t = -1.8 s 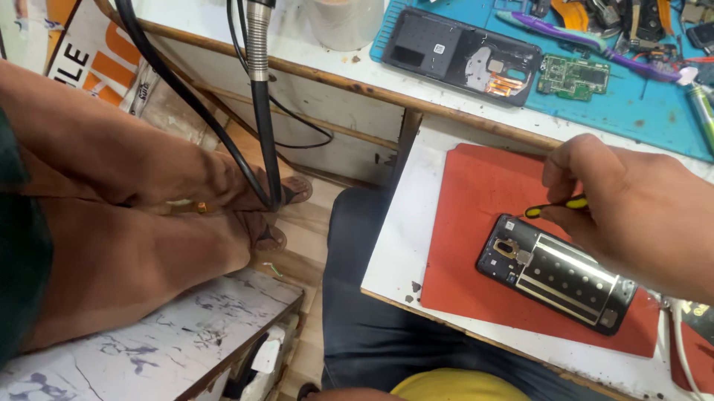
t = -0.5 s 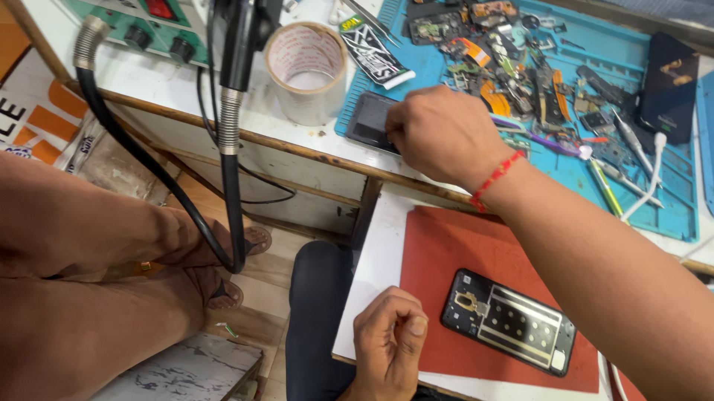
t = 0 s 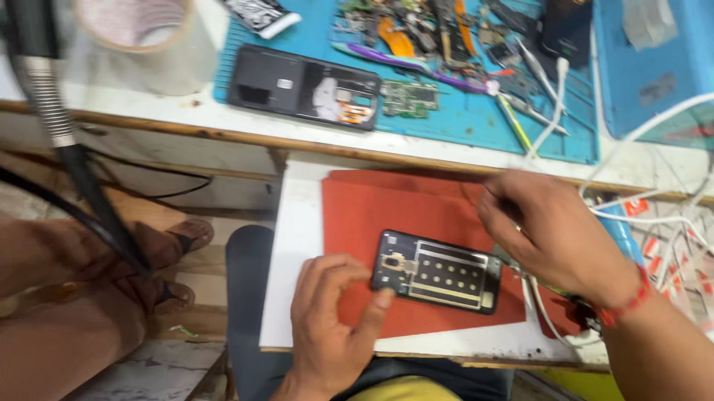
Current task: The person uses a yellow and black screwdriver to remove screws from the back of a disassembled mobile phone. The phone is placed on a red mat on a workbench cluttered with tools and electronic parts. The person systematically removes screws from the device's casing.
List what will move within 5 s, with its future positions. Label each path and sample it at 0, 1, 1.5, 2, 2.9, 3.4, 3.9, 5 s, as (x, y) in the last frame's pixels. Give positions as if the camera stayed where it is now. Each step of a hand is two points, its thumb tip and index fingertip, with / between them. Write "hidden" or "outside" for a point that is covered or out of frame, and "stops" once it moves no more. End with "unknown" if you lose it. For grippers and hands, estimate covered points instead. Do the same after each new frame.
yellow and black screwdriver: hidden hidden hidden (586, 242) (551, 260) (552, 259) (549, 259) (511, 244)
left hand: (388, 293)/(364, 273) (429, 309)/(411, 247) stops
right hand: (484, 208)/(490, 207) (489, 258)/(487, 244) (501, 270)/(483, 251) (554, 248)/(553, 222) (549, 260)/(609, 266) (546, 259)/(609, 262) (544, 262)/(607, 266) (518, 257)/(533, 241)

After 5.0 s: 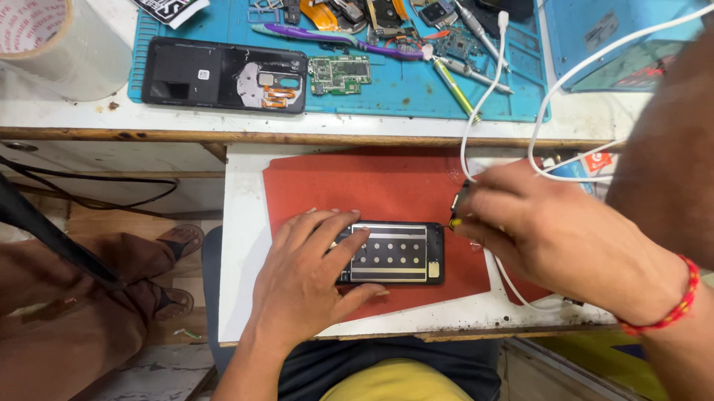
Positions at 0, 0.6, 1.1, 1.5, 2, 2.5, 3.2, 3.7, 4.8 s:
yellow and black screwdriver: (461, 218) (482, 220) (486, 215) (478, 218) (339, 46) hidden hidden hidden hidden
right hand: (468, 231)/(483, 212) (477, 238)/(478, 219) (471, 233)/(482, 214) (471, 225)/(488, 197) (329, 63)/(328, 55) (241, 88)/(249, 89) (443, 251)/(449, 242) (439, 250)/(441, 242) (476, 253)/(471, 232)

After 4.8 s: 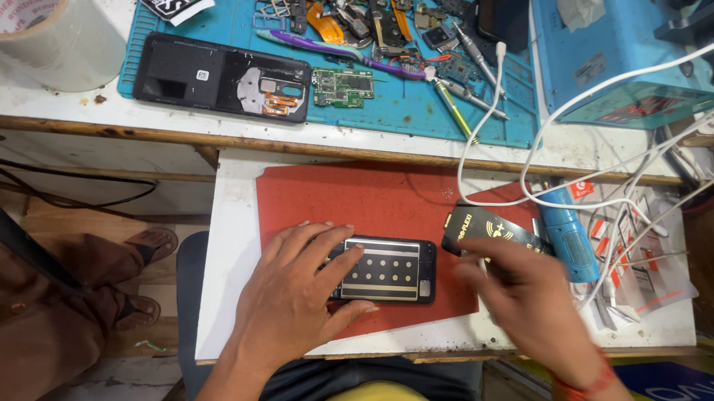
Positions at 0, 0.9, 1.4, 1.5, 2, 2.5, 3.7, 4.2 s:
yellow and black screwdriver: hidden (509, 267) (507, 266) (506, 266) (504, 268) (507, 284) (511, 300) (489, 295)
left hand: (372, 311)/(355, 254) (435, 306)/(429, 275) (435, 307)/(430, 275) (435, 306)/(430, 274) (433, 306)/(427, 276) (435, 286)/(425, 265) (435, 284)/(434, 281) (431, 286)/(428, 288)
right hand: (470, 270)/(466, 249) (492, 271)/(556, 269) (488, 271)/(550, 269) (487, 270)/(549, 270) (487, 269)/(548, 271) (491, 281)/(559, 289) (486, 299)/(563, 314) (452, 296)/(454, 284)

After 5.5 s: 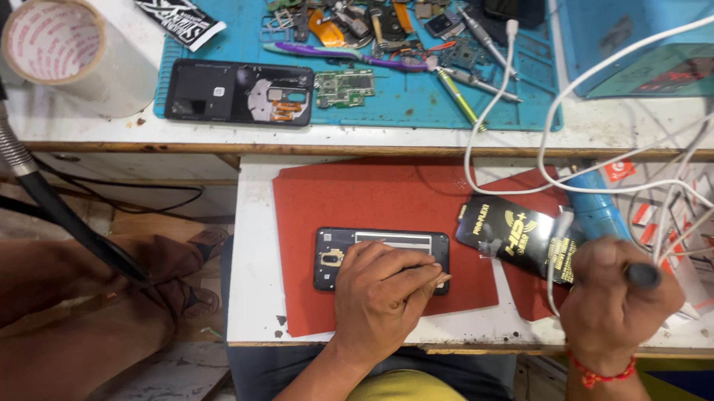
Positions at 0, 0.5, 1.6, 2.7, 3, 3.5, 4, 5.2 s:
yellow and black screwdriver: (630, 273) (533, 302) (479, 250) (451, 229) (451, 230) (503, 193) (486, 211) (462, 212)
opened phone with silver-striped, dotted battery: (382, 261) (385, 263) (377, 257) (376, 246) (374, 246) (372, 248) (372, 249) (364, 250)
left hand: (441, 277)/(437, 272) (441, 275)/(437, 270) (436, 301)/(429, 274) (421, 273)/(420, 253) (423, 273)/(418, 253) (434, 279)/(426, 248) (432, 280)/(424, 248) (389, 288)/(372, 265)
right hand: (611, 255)/(581, 262) (483, 275)/(481, 268) (472, 264)/(473, 243) (451, 238)/(440, 219) (457, 239)/(439, 221) (520, 191)/(516, 181) (478, 218)/(538, 203) (444, 223)/(443, 194)

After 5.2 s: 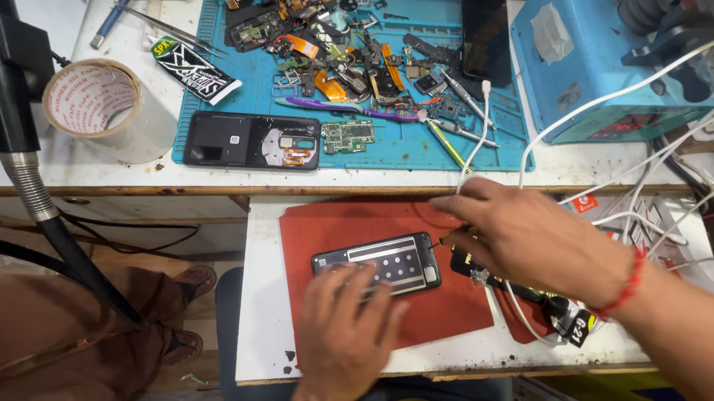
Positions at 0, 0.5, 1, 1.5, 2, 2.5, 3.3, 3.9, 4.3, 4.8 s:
yellow and black screwdriver: (466, 231) (468, 223) (466, 228) (442, 213) (416, 197) (390, 181) hidden hidden (548, 264) (505, 266)
left hand: (401, 305)/(384, 284) (369, 306)/(336, 259) (367, 307)/(333, 261) (368, 314)/(331, 267) (361, 312)/(329, 266) (360, 311)/(327, 262) (370, 308)/(338, 263) stops
right hand: (451, 242)/(449, 216) (458, 241)/(467, 222) (451, 236)/(466, 207) (350, 151)/(347, 136) (232, 151)/(234, 147) (376, 191)/(386, 189) (433, 268)/(433, 256) (444, 272)/(431, 259) (543, 265)/(570, 252) (497, 273)/(548, 255)

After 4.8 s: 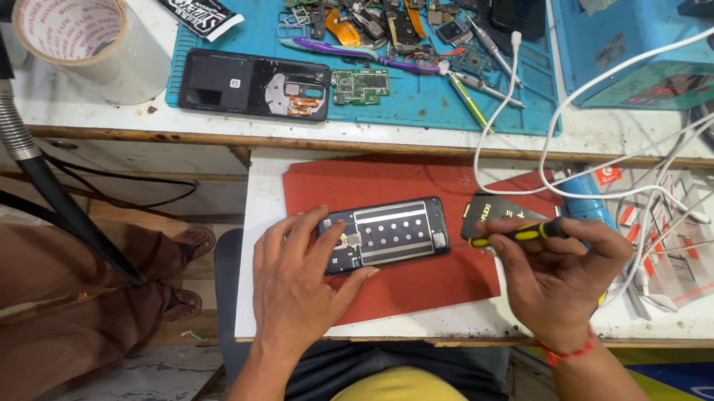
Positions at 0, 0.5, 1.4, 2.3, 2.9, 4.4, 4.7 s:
yellow and black screwdriver: (513, 235) (494, 227) (425, 185) (495, 206) (488, 228) (459, 221) (457, 222)
right hand: (503, 243)/(560, 224) (484, 233)/(539, 228) (449, 217)/(460, 206) (532, 219)/(524, 201) (506, 235)/(502, 218) (448, 239)/(446, 203) (460, 224)/(465, 198)

